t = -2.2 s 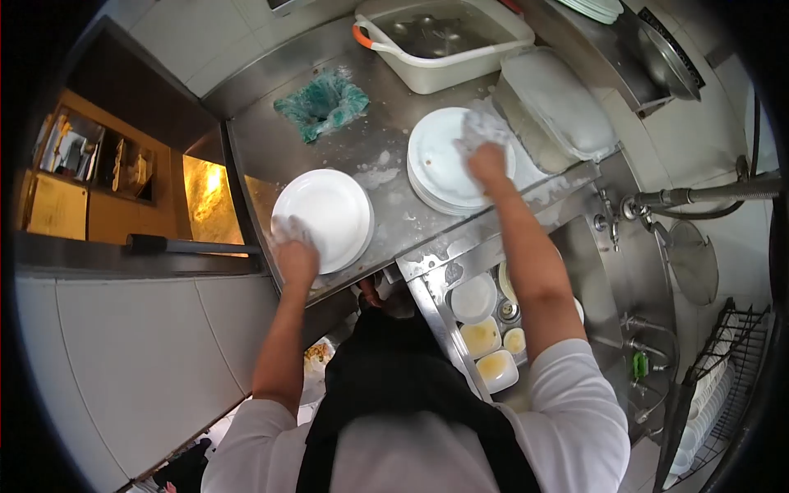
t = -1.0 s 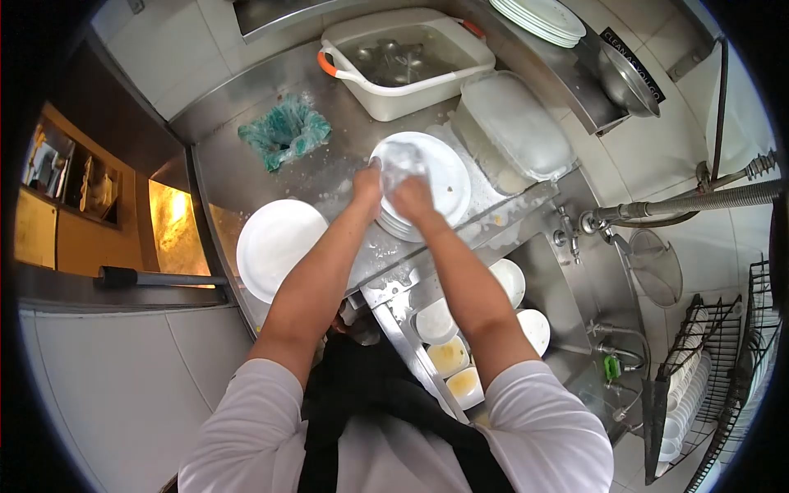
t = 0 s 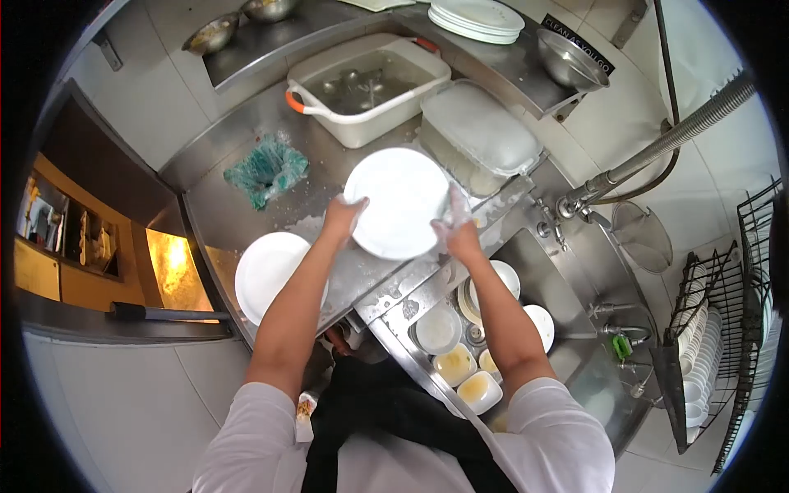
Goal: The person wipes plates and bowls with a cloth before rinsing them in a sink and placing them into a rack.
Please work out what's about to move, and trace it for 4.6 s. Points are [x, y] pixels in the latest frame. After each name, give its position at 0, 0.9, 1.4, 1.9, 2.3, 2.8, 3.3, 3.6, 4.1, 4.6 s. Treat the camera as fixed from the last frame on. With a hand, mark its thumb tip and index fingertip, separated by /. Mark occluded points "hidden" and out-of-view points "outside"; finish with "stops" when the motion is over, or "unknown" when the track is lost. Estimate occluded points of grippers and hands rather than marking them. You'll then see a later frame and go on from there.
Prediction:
soapy scrubbing cloth: [455, 210] [430, 200] [404, 260] [490, 147] [443, 166] [357, 210] [444, 188] [434, 180] [375, 181] [384, 172]
round white plate: [397, 203] [376, 239] [372, 202] [276, 263] [273, 281] stops
left hand: [366, 197]/[360, 193] [364, 230]/[357, 218] [356, 231]/[350, 227] [257, 288]/[253, 279] [246, 306]/[233, 299] [322, 233]/[306, 221] [359, 203]/[345, 200] [353, 207]/[344, 211] [346, 180]/[354, 195] [353, 186]/[362, 194]
right hand: [436, 216]/[452, 189] [408, 221]/[407, 203] [397, 224]/[389, 225] [485, 158]/[488, 155] [439, 173]/[432, 159] [346, 227]/[346, 205] [436, 192]/[443, 201] [425, 199]/[431, 201] [367, 210]/[366, 198] [378, 195]/[375, 178]

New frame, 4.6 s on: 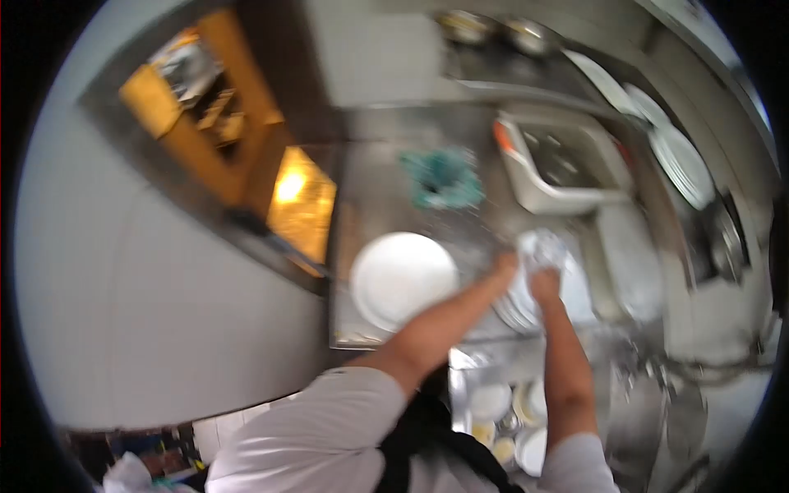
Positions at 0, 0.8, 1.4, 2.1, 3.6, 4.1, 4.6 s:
soapy scrubbing cloth: [544, 250] [580, 313] [579, 339] hidden [630, 268] [565, 257] [572, 294]
round white plate: [546, 279] [520, 315] [537, 312] [527, 338] [410, 276] [399, 277] [399, 277]
left hand: [516, 247]/[515, 256] [546, 305]/[543, 288] [511, 302]/[506, 295] [509, 314]/[507, 311] [376, 307]/[365, 288] [462, 299]/[456, 263] [504, 276]/[498, 257]
right hand: [529, 266]/[533, 251] [558, 322]/[568, 307] [560, 333]/[560, 323] [573, 344]/[552, 317] [643, 276]/[646, 275] [551, 273]/[556, 272] [557, 299]/[564, 293]

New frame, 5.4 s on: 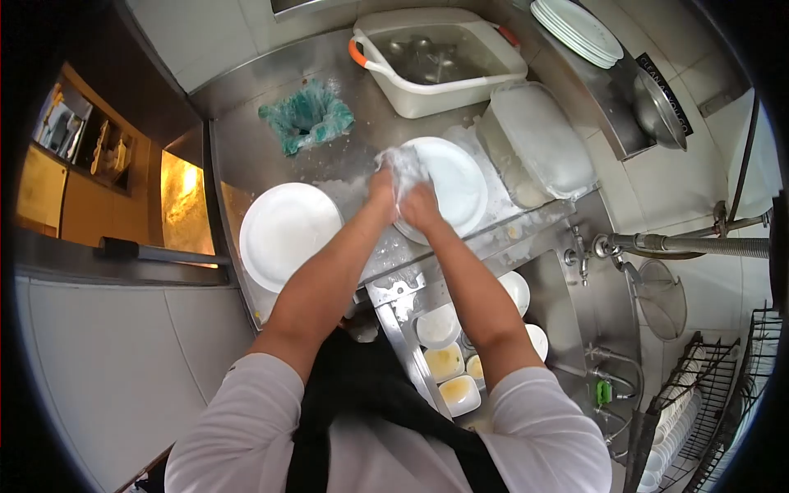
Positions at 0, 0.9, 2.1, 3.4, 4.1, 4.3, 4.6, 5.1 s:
soapy scrubbing cloth: [404, 169] [493, 214] [508, 175] [550, 157] [396, 178] [442, 188] [433, 169] [487, 184]
round white plate: [439, 186] [445, 187] [439, 196] [290, 233] stops
left hand: [386, 155]/[405, 165] [416, 180]/[407, 182] [445, 169]/[430, 152] [262, 263]/[260, 261] unknown
right hand: [396, 204]/[396, 188] [470, 224]/[493, 195] [477, 180]/[475, 168] [534, 176]/[535, 163] [384, 183]/[383, 165] [435, 184]/[426, 168] [424, 185]/[422, 174] [467, 197]/[476, 208]

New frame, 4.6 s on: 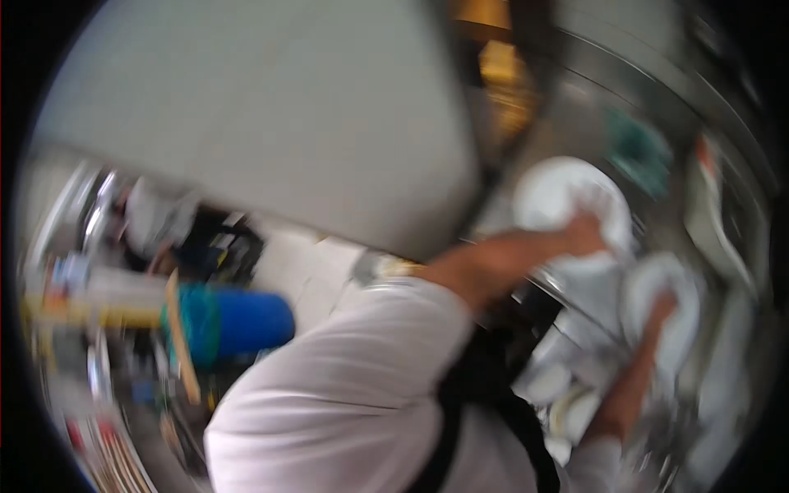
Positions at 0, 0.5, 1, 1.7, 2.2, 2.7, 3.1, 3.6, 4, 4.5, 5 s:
soapy scrubbing cloth: [667, 283] [683, 336] [685, 328] [683, 292] [676, 362] [691, 376] [649, 382] [639, 361] [670, 343] [714, 362] [689, 322]
round white plate: [661, 308] [662, 303] [660, 298] [664, 303] [667, 309] [670, 328] [661, 323] [669, 317] [655, 255] [575, 210] [577, 214]
left hand: [615, 254]/[606, 199] [653, 279]/[657, 260] [667, 277]/[654, 269] [668, 252]/[651, 261] [666, 286]/[660, 281] [698, 319]/[702, 304] [660, 307]/[658, 296] [670, 298]/[668, 292] [635, 249]/[635, 237] [550, 194]/[549, 179] [600, 234]/[613, 207]
right hand: [652, 287]/[658, 278] [669, 330]/[663, 342] [673, 327]/[674, 330] [667, 290]/[665, 296] [666, 351]/[689, 349] [684, 349]/[693, 340] [654, 353]/[661, 343] [664, 346]/[666, 332] [678, 337]/[675, 340] [712, 363]/[719, 353] [681, 309]/[692, 306]

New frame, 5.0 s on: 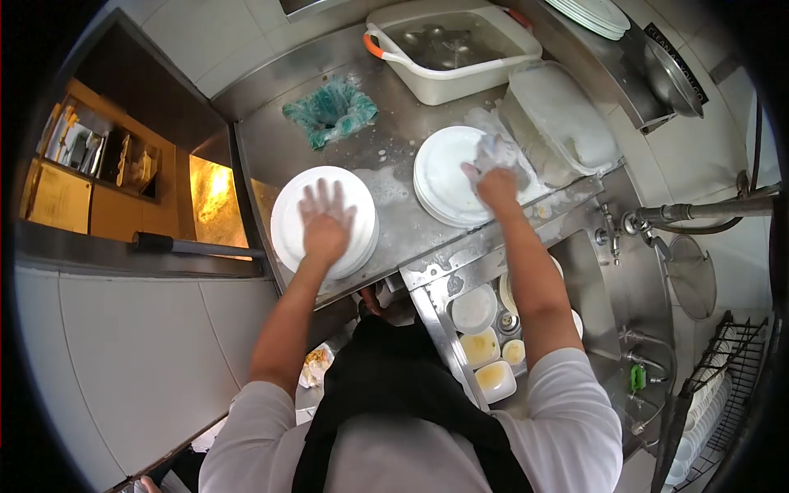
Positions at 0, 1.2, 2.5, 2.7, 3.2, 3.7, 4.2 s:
soapy scrubbing cloth: [497, 155] [512, 166] [492, 144] [439, 157] [542, 211] [489, 234] [526, 194]
round white plate: [461, 173] [471, 170] [464, 172] [468, 174] [469, 202] [477, 173] [464, 205]
left hand: [350, 210]/[336, 182] [441, 160]/[426, 162] [429, 141]/[426, 162] [420, 142]/[425, 160] [454, 170]/[448, 163] [451, 193]/[445, 193] [452, 184]/[444, 171]
right hand: [478, 159]/[484, 144] [500, 178]/[504, 173] [480, 173]/[482, 167] [439, 188]/[439, 184] [513, 207]/[517, 184] [504, 204]/[494, 194] [492, 195]/[496, 176]

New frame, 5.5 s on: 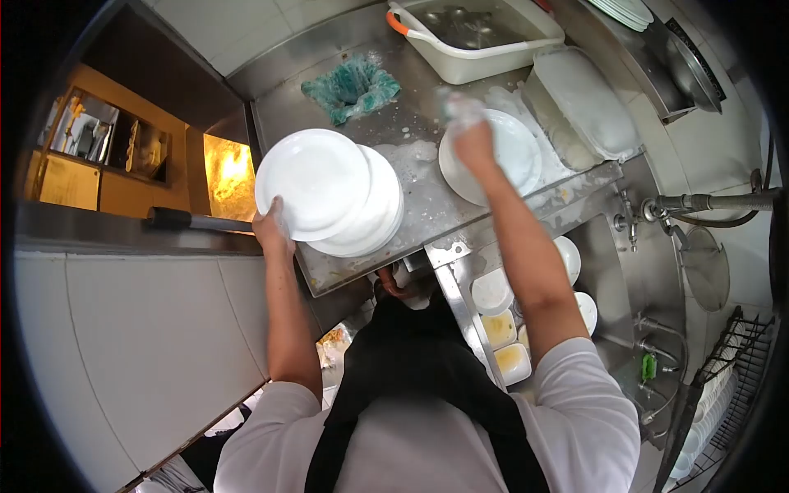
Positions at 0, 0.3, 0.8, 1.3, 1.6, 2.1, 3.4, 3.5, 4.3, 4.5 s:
soapy scrubbing cloth: [461, 111] [430, 131] [375, 149] [497, 108] [598, 120] [569, 121] [531, 141] [515, 134] [468, 151] [536, 180]
round white plate: [313, 184] [297, 179] [296, 171] [325, 182] [333, 195] [346, 196] stops
left hand: [280, 197]/[276, 191] [275, 204]/[275, 200] [271, 197]/[271, 194] [292, 192]/[287, 186] [297, 204]/[287, 198] [374, 166]/[342, 140] [461, 145]/[446, 147] [453, 133]/[451, 146] [454, 127]/[456, 141] [464, 144]/[459, 149]
right hand: [456, 119]/[450, 96] [417, 145]/[416, 119] [363, 165]/[363, 140] [489, 121]/[491, 90] [591, 128]/[594, 118] [564, 120]/[563, 107] [516, 153]/[520, 137] [499, 155]/[498, 135] [457, 178]/[459, 167] [511, 195]/[522, 166]

